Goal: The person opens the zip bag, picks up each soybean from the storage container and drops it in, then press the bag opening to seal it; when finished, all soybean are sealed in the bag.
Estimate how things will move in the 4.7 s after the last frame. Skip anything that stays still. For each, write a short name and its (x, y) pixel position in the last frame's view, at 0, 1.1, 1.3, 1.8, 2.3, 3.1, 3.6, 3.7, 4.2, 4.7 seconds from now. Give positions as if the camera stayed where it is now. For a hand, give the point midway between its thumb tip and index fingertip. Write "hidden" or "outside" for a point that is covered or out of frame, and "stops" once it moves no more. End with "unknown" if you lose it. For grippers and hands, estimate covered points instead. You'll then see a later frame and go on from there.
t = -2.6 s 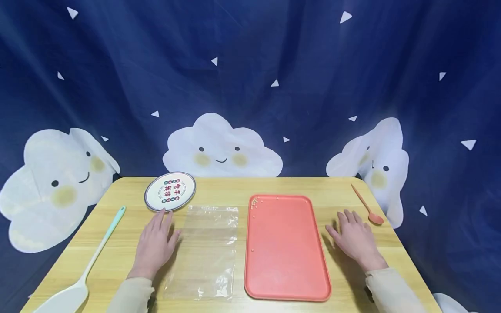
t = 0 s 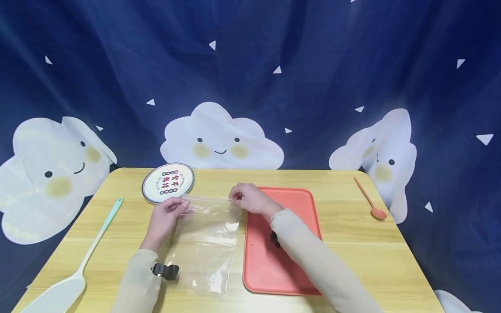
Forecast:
clear plastic zip bag: (204, 243) (214, 244) (214, 245) (213, 250) (213, 249) (216, 250) stops
left hand: (185, 205) (192, 211) (192, 212) (196, 213) (189, 211) (220, 217) (215, 216) stops
right hand: (229, 203) (233, 207) (234, 209) (229, 217) (226, 216) (224, 216) (222, 211) (224, 207) (223, 208) (231, 210)

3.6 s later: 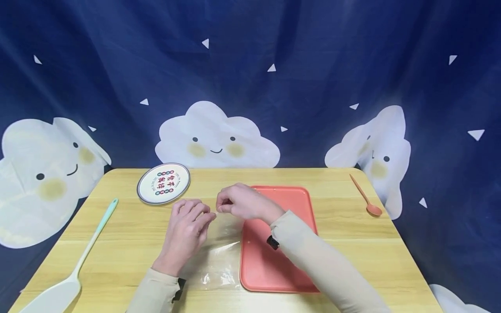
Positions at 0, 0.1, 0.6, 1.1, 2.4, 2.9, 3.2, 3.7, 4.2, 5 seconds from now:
clear plastic zip bag: (212, 250) (212, 249) (212, 246) (213, 248) (218, 231) (220, 231) (220, 233) (216, 236) (214, 234) (210, 235)
left hand: (211, 216) (211, 217) (210, 218) (211, 219) (216, 233) (218, 239) (217, 230) (206, 216) (180, 210) (175, 214)
right hand: (218, 211) (219, 206) (219, 208) (227, 209) (232, 185) (235, 184) (228, 186) (225, 197) stops

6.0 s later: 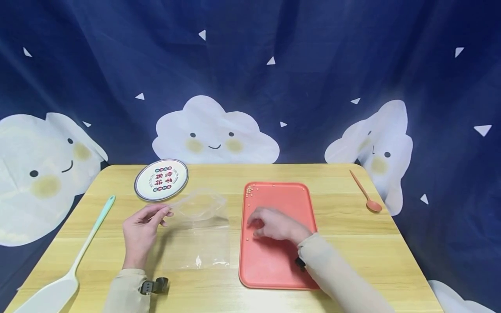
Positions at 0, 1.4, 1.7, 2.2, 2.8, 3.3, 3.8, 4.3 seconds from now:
small pale soybean: (247, 239) (251, 226) (253, 210) (239, 193) (212, 193) (206, 198) hidden hidden
right hand: (249, 232) (249, 227) (250, 214) (236, 195) (209, 194) (203, 199) (238, 189) (255, 200)

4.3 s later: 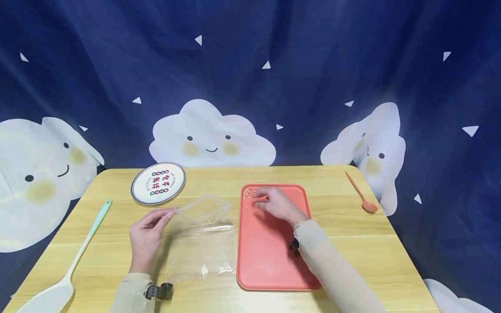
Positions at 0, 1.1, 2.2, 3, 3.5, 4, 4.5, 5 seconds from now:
small pale soybean: (246, 207) (246, 206) (254, 196) (223, 194) (201, 203) hidden hidden hidden
right hand: (252, 202) (244, 209) (251, 199) (220, 196) (199, 205) (213, 198) (267, 186) (298, 191)

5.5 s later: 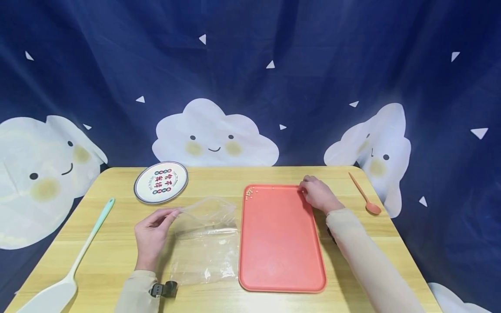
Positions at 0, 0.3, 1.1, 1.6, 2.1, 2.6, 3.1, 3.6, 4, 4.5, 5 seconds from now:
small pale soybean: (301, 189) (301, 188) (301, 191) (292, 191) (277, 193) (260, 194) (234, 196) (207, 203) hidden hidden hidden
right hand: (301, 192) (301, 191) (299, 193) (291, 192) (275, 195) (257, 197) (232, 198) (206, 206) (221, 198) (268, 186) (273, 190)

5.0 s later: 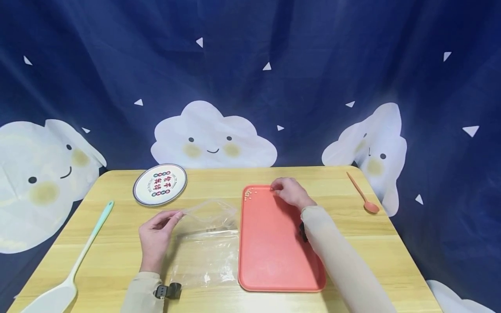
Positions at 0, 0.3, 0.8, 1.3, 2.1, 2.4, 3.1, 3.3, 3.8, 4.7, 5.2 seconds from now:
small pale soybean: (272, 189) (272, 189) (271, 188) (273, 190) (264, 193) (252, 195) (216, 201) (208, 205) hidden hidden hidden
right hand: (271, 191) (271, 191) (271, 191) (273, 192) (262, 195) (251, 198) (215, 204) (207, 207) (233, 196) (248, 200) (249, 199)

